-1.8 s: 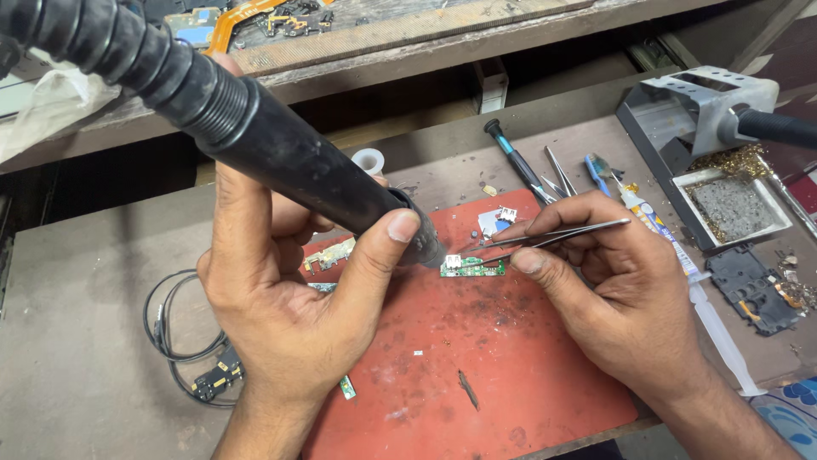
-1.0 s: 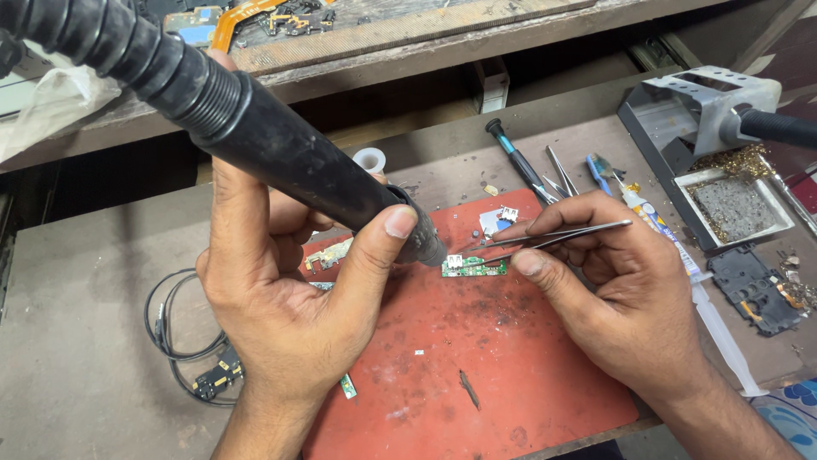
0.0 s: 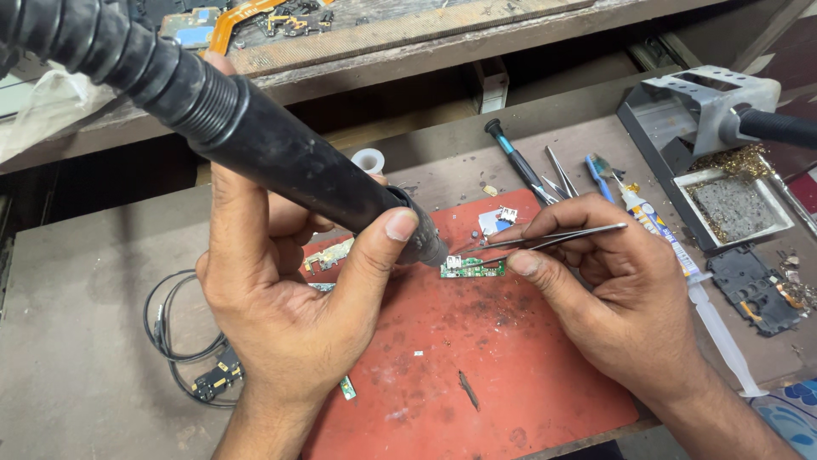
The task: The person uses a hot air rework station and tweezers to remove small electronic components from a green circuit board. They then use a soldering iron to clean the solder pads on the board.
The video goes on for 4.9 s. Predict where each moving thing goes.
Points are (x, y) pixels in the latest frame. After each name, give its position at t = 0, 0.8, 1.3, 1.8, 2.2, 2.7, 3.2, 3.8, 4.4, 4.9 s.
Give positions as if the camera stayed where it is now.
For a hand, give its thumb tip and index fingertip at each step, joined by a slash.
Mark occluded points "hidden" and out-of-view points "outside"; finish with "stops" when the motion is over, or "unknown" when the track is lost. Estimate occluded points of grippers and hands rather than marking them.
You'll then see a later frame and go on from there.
black hot air gun: (288, 155) (303, 161) (303, 160) (300, 160) (304, 162) (305, 162) (304, 161) (298, 157) stops
left hand: (398, 210)/(253, 98) (409, 214)/(251, 85) (408, 217)/(250, 88) (407, 216)/(243, 85) (412, 218)/(252, 93) (412, 218)/(249, 87) (412, 218)/(250, 88) (407, 215)/(266, 108) stops

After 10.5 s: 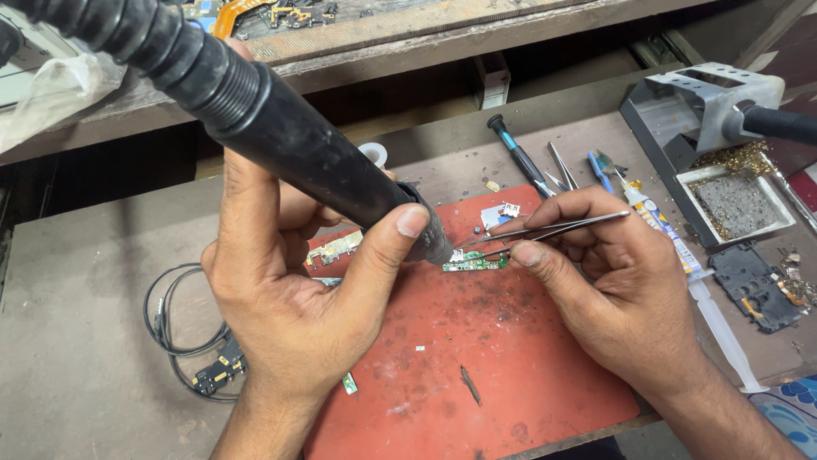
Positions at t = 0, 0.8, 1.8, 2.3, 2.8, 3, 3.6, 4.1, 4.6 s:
left hand: (409, 206)/(267, 87) (410, 207)/(256, 88) (398, 197)/(248, 85) (401, 195)/(248, 85) (401, 195)/(244, 88) (401, 194)/(244, 85) (400, 194)/(248, 85) stops

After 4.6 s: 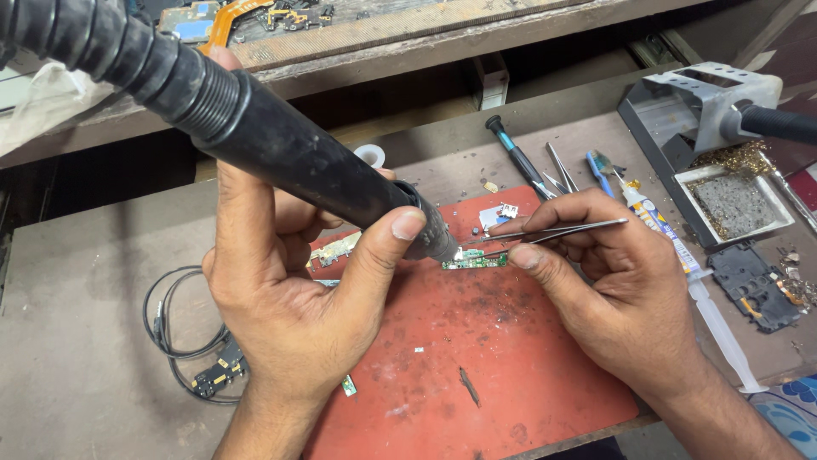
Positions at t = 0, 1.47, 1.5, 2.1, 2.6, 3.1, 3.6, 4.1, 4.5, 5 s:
left hand: (407, 206)/(246, 87) (401, 207)/(253, 98) (401, 208)/(254, 97) (404, 210)/(254, 96) (412, 215)/(258, 99) (411, 214)/(250, 87) (408, 211)/(249, 87) (404, 209)/(244, 83) (406, 211)/(247, 90) (404, 215)/(241, 93)

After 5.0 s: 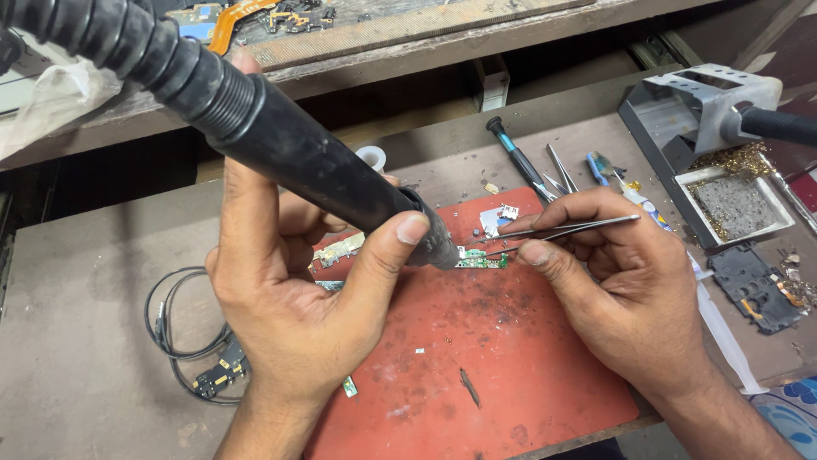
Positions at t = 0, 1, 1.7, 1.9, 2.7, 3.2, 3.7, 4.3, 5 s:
black hot air gun: (299, 155) (279, 142) (274, 139) stops
left hand: (405, 215)/(244, 93) (390, 195)/(235, 83) stops

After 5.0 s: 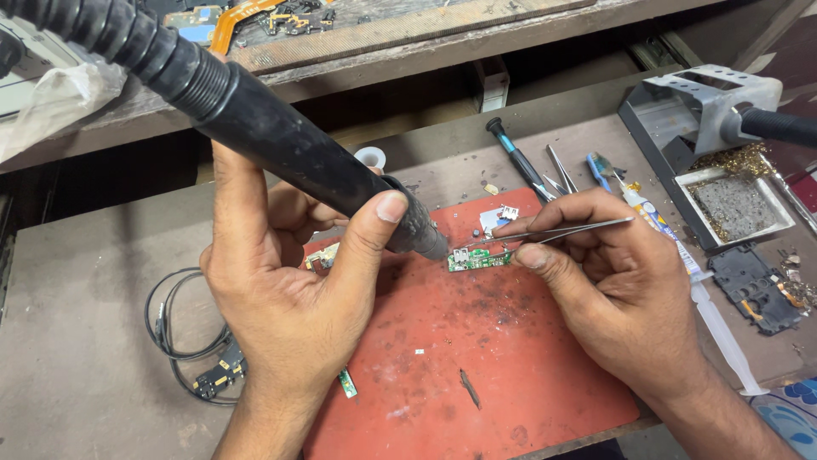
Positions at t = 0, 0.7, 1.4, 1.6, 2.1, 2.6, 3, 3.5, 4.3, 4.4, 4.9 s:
black hot air gun: (278, 138) (287, 141) (291, 143) (289, 142) (276, 142) (299, 157) (297, 159) (304, 161) (316, 164) (315, 163) (309, 161)
left hand: (389, 196)/(236, 91) (392, 196)/(241, 93) (396, 195)/(246, 90) (394, 196)/(245, 92) (394, 198)/(251, 93) (408, 213)/(261, 92) (407, 213)/(247, 86) (415, 211)/(253, 89) (425, 217)/(265, 93) (424, 217)/(266, 93) (419, 215)/(271, 94)

